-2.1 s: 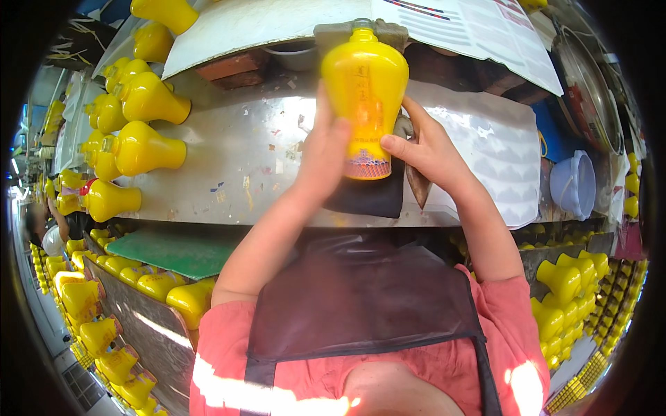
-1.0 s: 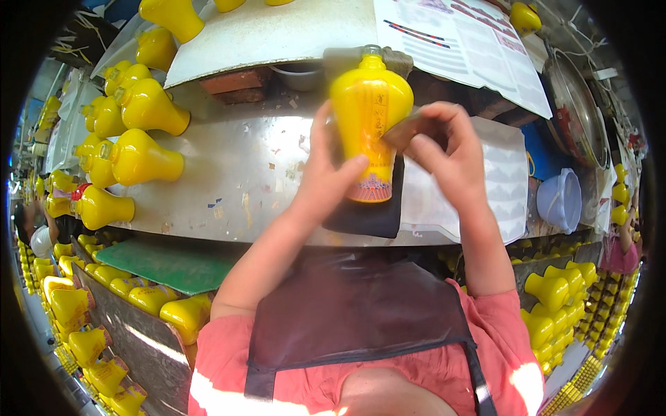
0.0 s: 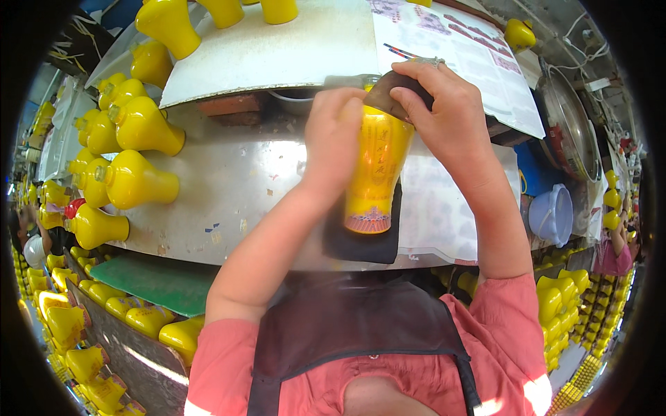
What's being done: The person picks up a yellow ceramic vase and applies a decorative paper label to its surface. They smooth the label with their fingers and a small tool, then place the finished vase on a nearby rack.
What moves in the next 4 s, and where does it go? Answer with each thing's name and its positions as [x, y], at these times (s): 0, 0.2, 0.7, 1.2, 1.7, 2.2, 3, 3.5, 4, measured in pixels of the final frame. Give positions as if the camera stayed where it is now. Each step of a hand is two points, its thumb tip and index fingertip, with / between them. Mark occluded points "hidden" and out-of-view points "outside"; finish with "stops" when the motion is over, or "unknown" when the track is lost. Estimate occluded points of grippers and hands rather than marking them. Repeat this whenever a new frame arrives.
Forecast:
yellow ceramic vase: [375, 154] [372, 153] [363, 149] [365, 153] [365, 151] [361, 150] [355, 157] stops
brown flat scraper: [395, 95] [412, 104] [376, 207] [418, 182] [422, 249] [425, 268] [474, 127] [432, 69] [480, 136]
purple lotus decal label: [427, 22] [427, 22] [427, 22] [427, 22] [427, 22] [427, 22] [427, 22] [413, 20] [468, 67]
left hand: [351, 102]/[358, 96] [325, 102]/[345, 97] [314, 112]/[355, 118] [335, 114]/[359, 112] [370, 149]/[333, 109] [360, 152]/[330, 113] [351, 175]/[315, 126] [352, 183]/[314, 128] [353, 176]/[314, 123]
right hand: [405, 89]/[403, 69] [412, 98]/[414, 76] [381, 214]/[378, 209] [431, 173]/[427, 163] [408, 219]/[410, 205] [411, 235]/[417, 228] [475, 85]/[471, 75] [431, 42]/[422, 38] [480, 96]/[469, 87]

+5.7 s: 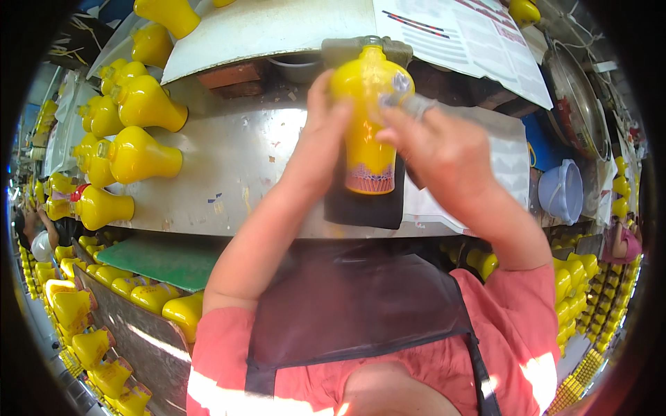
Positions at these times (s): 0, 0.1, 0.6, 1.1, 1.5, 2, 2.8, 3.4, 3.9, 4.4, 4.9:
brown flat scraper: [414, 175] [418, 178] [430, 189] [442, 156] [430, 188] [420, 192] [415, 194] [412, 194] [430, 173] [421, 157] [411, 154]
left hand: [344, 89]/[337, 72] [332, 67]/[340, 58] [362, 118]/[323, 82] [341, 120]/[321, 83] [342, 127]/[320, 87] [359, 133]/[326, 88] [359, 138]/[325, 90] [360, 136]/[329, 89] [354, 131]/[330, 88] [387, 131]/[360, 70] [391, 133]/[341, 69]
right hand: [391, 122]/[392, 90] [375, 148]/[379, 113] [404, 148]/[404, 106] [411, 94]/[410, 60] [402, 140]/[411, 90] [394, 141]/[409, 89] [391, 144]/[411, 88] [386, 141]/[410, 89] [412, 121]/[420, 80] [387, 102]/[401, 70] [386, 114]/[366, 88]

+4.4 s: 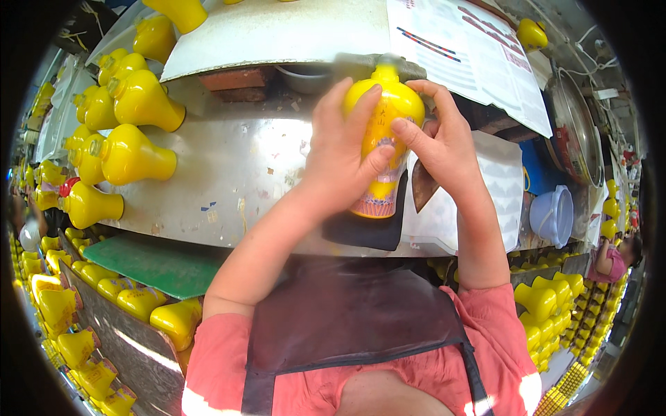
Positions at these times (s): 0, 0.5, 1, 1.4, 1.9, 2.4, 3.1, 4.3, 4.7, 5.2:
brown flat scraper: [424, 182] [416, 180] [434, 184] [420, 204] [415, 202] [420, 203] [425, 126] [407, 202] [401, 209] [432, 194]
purple lotus decal label: [386, 144] [387, 144] [389, 144] [385, 142] [379, 139] [379, 138] [380, 139] [371, 138] [371, 138] [390, 144]
left hand: [393, 153]/[372, 89] [396, 156]/[352, 86] [389, 153]/[347, 83] [373, 143]/[341, 85] [366, 141]/[335, 83] [365, 139]/[335, 84] [386, 162]/[337, 82] [386, 162]/[356, 88] [360, 154]/[331, 88] [384, 152]/[347, 85]
right hand: [396, 124]/[411, 91] [393, 137]/[377, 109] [409, 130]/[415, 84] [393, 162]/[423, 91] [392, 161]/[418, 93] [395, 159]/[413, 94] [426, 130]/[421, 104] [389, 151]/[416, 106] [375, 166]/[425, 107] [408, 149]/[424, 103]

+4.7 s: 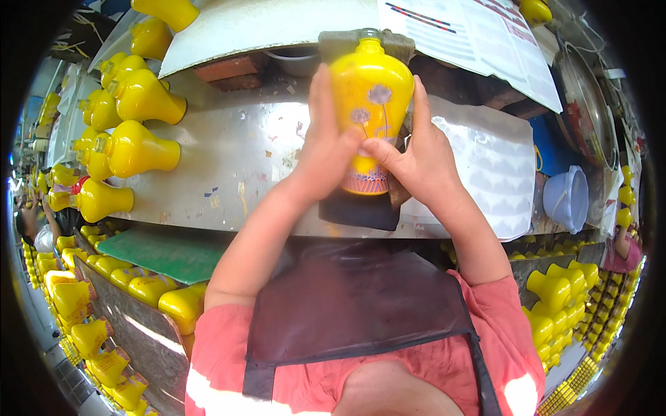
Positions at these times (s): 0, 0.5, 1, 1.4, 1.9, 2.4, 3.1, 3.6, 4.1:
brown flat scraper: [400, 187] [433, 171] [416, 148] [408, 143] [412, 140] [418, 144] [417, 184] [423, 181] [414, 169]
purple lotus decal label: [364, 115] [384, 120] [380, 122] [377, 120] [378, 120] [384, 121] [380, 119] stops
left hand: [354, 132]/[320, 68] [376, 128]/[332, 62] [366, 68]/[362, 57] [370, 96]/[350, 54] [380, 115]/[351, 55] [392, 136]/[338, 71] [378, 140]/[323, 82] [361, 138]/[318, 81] [370, 105]/[338, 59]
right hand: [369, 143]/[422, 81] [404, 124]/[421, 77] [381, 98]/[394, 64] [389, 96]/[380, 65] [386, 95]/[367, 63] [382, 96]/[388, 54] [381, 147]/[418, 80] [392, 138]/[415, 78] [391, 121]/[407, 65]

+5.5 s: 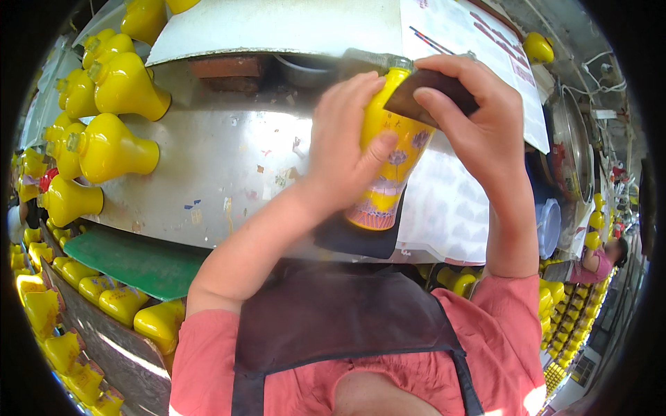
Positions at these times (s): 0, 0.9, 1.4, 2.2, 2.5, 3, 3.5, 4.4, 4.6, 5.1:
yellow ceramic vase: [389, 145] [385, 144] [376, 139] [379, 142] [377, 139] [381, 142] stops
brown flat scraper: [425, 97] [429, 182] [405, 216] [403, 130] [412, 144] [417, 152] [370, 213] [443, 101] [421, 90] [410, 73]
purple lotus decal label: [396, 156] [383, 146] [371, 143] [376, 147] [364, 143] [382, 147] [398, 150] [402, 150] [401, 153] [392, 152]
left hand: [395, 134]/[377, 82] [378, 143]/[366, 83] [378, 159]/[352, 83] [376, 142]/[337, 85] [343, 90]/[370, 92] [319, 87]/[364, 83] [333, 116]/[351, 89] [387, 166]/[344, 90] [401, 140]/[370, 77] [378, 92]/[374, 73]
right hand: [430, 88]/[428, 62] [438, 175]/[428, 161] [391, 168]/[415, 115] [416, 155]/[414, 143] [423, 154]/[429, 141] [413, 175]/[422, 166] [390, 218]/[386, 211] [444, 99]/[455, 74] [428, 86]/[429, 65] [413, 66]/[414, 42]

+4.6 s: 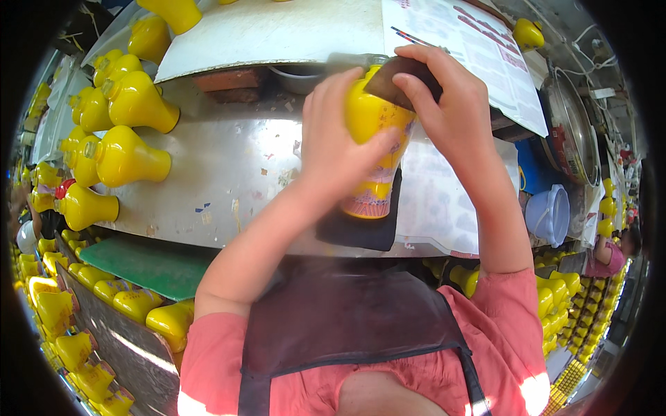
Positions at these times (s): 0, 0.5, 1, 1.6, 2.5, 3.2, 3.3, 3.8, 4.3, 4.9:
brown flat scraper: [400, 82] [390, 69] [437, 88] [413, 175] [374, 191] [421, 168] [408, 166] [377, 161] [437, 112] [411, 148]
purple lotus decal label: [391, 146] [383, 146] [382, 146] [378, 148] [379, 145] [365, 141] [364, 141] [367, 140] [368, 141] [361, 140]
left hand: [390, 133]/[355, 77] [362, 90]/[360, 73] [369, 80]/[363, 77] [360, 81]/[361, 80] [383, 92]/[365, 76] [379, 159]/[323, 96] [379, 156]/[320, 96] [389, 174]/[323, 96] [382, 163]/[343, 92] [368, 155]/[326, 99]
right hand: [406, 78]/[404, 58] [392, 61]/[392, 40] [440, 86]/[447, 67] [387, 129]/[395, 87] [385, 210]/[379, 206] [425, 175]/[428, 158] [415, 165]/[421, 145] [399, 172]/[396, 144] [420, 118]/[434, 95] [405, 152]/[425, 136]

